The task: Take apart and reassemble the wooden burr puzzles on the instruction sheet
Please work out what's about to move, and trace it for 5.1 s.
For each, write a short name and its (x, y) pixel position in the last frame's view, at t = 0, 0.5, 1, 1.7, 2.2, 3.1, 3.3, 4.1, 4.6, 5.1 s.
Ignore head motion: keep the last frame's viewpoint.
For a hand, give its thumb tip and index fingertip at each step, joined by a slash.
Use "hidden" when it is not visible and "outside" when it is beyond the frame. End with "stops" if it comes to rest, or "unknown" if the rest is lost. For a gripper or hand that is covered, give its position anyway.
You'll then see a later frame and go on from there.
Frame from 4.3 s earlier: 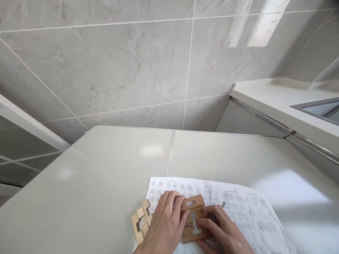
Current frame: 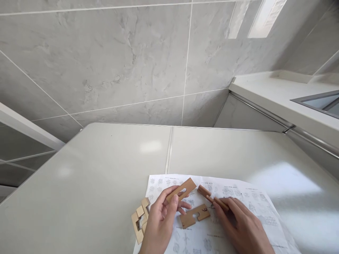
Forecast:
flat brown wooden piece with oval slot: (181, 192) (180, 194) (179, 193) (192, 199) (193, 195) (194, 195) (195, 195) (204, 201) (207, 208) (208, 211)
flat reddish notched wooden piece: (212, 198) (214, 194) (215, 191) stops
flat brown notched wooden piece: (194, 216) (194, 216) (198, 220) (211, 214) (220, 212) (217, 210) (218, 211) (218, 209) (216, 209) (222, 212)
left hand: (178, 192)/(181, 188) (178, 193)/(181, 193) (179, 193)/(183, 187) (189, 210)/(195, 193) (189, 208)/(193, 191) (188, 208)/(194, 190) (189, 209)/(195, 190) (197, 215)/(203, 195) (199, 219)/(209, 205) (204, 227)/(193, 191)
right hand: (214, 205)/(215, 208) (216, 207)/(214, 199) (206, 224)/(201, 223) (209, 214)/(210, 234) (213, 210)/(212, 232) (211, 210)/(205, 227) (211, 210)/(207, 228) (210, 209)/(208, 228) (208, 218)/(209, 236) (217, 216)/(209, 228)

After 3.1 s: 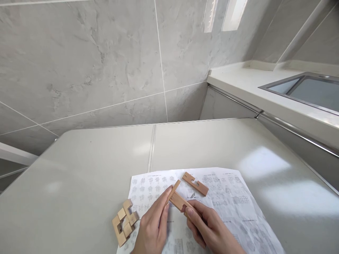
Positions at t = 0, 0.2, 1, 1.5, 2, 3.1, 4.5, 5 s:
flat brown wooden piece with oval slot: (173, 192) (172, 192) (180, 196) (183, 203) (182, 206) (171, 208) (175, 209) (177, 215)
flat reddish notched wooden piece: (195, 184) (195, 184) (195, 184) (195, 184) (195, 184) (195, 184) (197, 190) (191, 211)
flat brown notched wooden piece: (183, 205) (184, 205) (184, 204) (182, 205) (184, 207) (171, 213) (174, 219) (177, 225)
left hand: (167, 206)/(172, 187) (168, 206)/(172, 188) (175, 212)/(179, 191) (177, 215)/(185, 200) (180, 222)/(167, 189) (160, 196)/(168, 202) (171, 206)/(174, 193) (175, 211)/(181, 196)
right hand: (185, 204)/(183, 221) (184, 205)/(184, 222) (184, 204)/(185, 222) (181, 213)/(186, 230) (188, 209)/(184, 222) (192, 204)/(195, 215) (202, 190)/(196, 199) (195, 204)/(188, 204)

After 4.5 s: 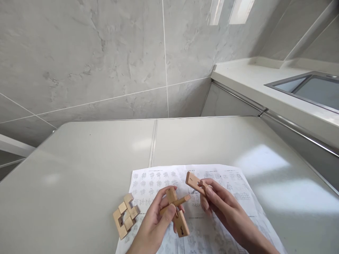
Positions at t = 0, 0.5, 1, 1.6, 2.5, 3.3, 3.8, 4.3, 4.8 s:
flat brown wooden piece with oval slot: (177, 203) (180, 210) (183, 211) (183, 217) (185, 217) (188, 212) (187, 215) (187, 217) (200, 180)
flat reddish notched wooden piece: (199, 186) (194, 206) (190, 211) (182, 217) (181, 217) (181, 214) (180, 217) (179, 219) (198, 180)
flat brown notched wooden piece: (177, 213) (181, 219) (182, 224) (179, 228) (182, 227) (185, 227) (185, 227) (182, 227) (199, 185)
left hand: (173, 200)/(176, 188) (179, 205)/(183, 191) (179, 209)/(184, 193) (173, 221)/(184, 196) (173, 226)/(184, 194) outside/(183, 193) outside/(181, 194) outside/(181, 196) (180, 218)/(179, 185)
right hand: (205, 185)/(199, 194) (198, 199)/(190, 199) (196, 201)/(187, 204) (190, 207)/(183, 209) (189, 209)/(184, 210) (191, 209)/(189, 214) (190, 213)/(191, 218) (190, 221)/(189, 223) (201, 190)/(203, 206)

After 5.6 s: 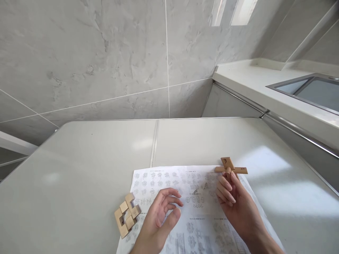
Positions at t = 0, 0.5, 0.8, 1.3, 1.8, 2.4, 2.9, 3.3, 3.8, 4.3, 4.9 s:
pale notched wooden block marked 1: (120, 224) (120, 224) (120, 224) (120, 224) (121, 223) (122, 218) (175, 215) (175, 209) (171, 205) (170, 196) (178, 204)
pale notched wooden block marked 2: (127, 215) (127, 215) (127, 215) (127, 215) (128, 215) (130, 212) (187, 218) (189, 213) stops
pale notched wooden block marked 3: (132, 206) (132, 206) (132, 206) (132, 206) (132, 205) (136, 206) (188, 210) (189, 206) (189, 204) (189, 201) (181, 207)
left hand: (178, 206)/(180, 197) (183, 212)/(183, 203) (190, 220)/(191, 219) (175, 218)/(179, 217) (139, 216)/(124, 192) (142, 211)/(129, 192) (194, 228)/(191, 190) (193, 231)/(187, 183) (181, 225)/(174, 187) (174, 210)/(169, 180) (182, 224)/(177, 188)
right hand: (229, 171)/(227, 178) (215, 177)/(218, 191) (200, 186)/(203, 199) (200, 184)/(203, 199) (198, 184)/(201, 199) (198, 185)/(201, 200) (201, 185)/(203, 199) (197, 191)/(198, 204) (190, 214)/(194, 213) (185, 216)/(192, 211) (193, 211)/(185, 205)

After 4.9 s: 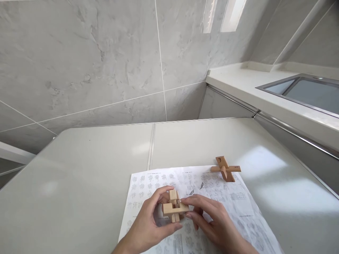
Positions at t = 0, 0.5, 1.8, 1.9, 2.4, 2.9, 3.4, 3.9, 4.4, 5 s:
pale notched wooden block marked 1: (174, 206) (176, 210) (177, 214) (177, 214) (177, 215) (177, 215) (178, 216) (169, 200) (169, 202) (176, 218)
pale notched wooden block marked 2: (180, 215) (180, 215) hidden hidden hidden hidden hidden (178, 207) (180, 207) (182, 219)
pale notched wooden block marked 3: (176, 208) (175, 208) (176, 207) (176, 207) (177, 207) (177, 208) (177, 208) (168, 193) (168, 194) (174, 209)
left hand: (179, 225)/(174, 190) (184, 232)/(178, 195) (185, 239)/(178, 197) (185, 239)/(178, 197) (185, 240)/(178, 197) (186, 242)/(179, 198) (187, 242)/(179, 200) (178, 212)/(168, 185) (178, 216)/(168, 187) (184, 240)/(178, 199)
right hand: (189, 211)/(181, 206) (188, 210)/(182, 206) (189, 208)/(182, 206) (190, 208)/(183, 206) (190, 208)/(182, 205) (191, 209)/(183, 205) (190, 210)/(183, 206) (184, 213)/(180, 209) (183, 220)/(181, 214) (190, 225)/(187, 207)

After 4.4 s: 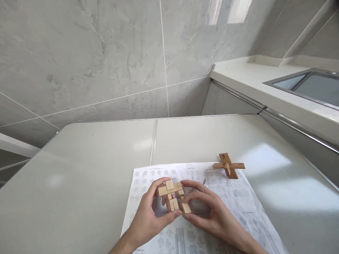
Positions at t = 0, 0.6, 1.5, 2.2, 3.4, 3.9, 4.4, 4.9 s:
pale notched wooden block marked 1: (172, 196) (178, 212) (184, 221) (180, 214) (183, 223) (195, 178) (210, 169) (211, 167)
pale notched wooden block marked 2: (184, 201) (188, 213) (185, 223) (181, 213) (185, 225) (197, 179) (211, 171) (212, 169)
pale notched wooden block marked 3: (170, 189) (177, 203) (183, 211) (179, 204) (180, 219) (195, 177) (210, 168) (212, 166)
left hand: (180, 210)/(170, 181) (186, 233)/(180, 194) (192, 250)/(189, 203) (189, 242)/(183, 197) outside/(186, 204) (178, 203)/(173, 180) (179, 203)/(177, 184) (179, 203)/(179, 186)
right hand: (184, 214)/(183, 208) (193, 219)/(189, 201) (193, 228)/(188, 206) (188, 210)/(183, 205) (188, 210)/(201, 229) (202, 179)/(201, 199) (211, 168)/(209, 182) (201, 178)/(206, 191)

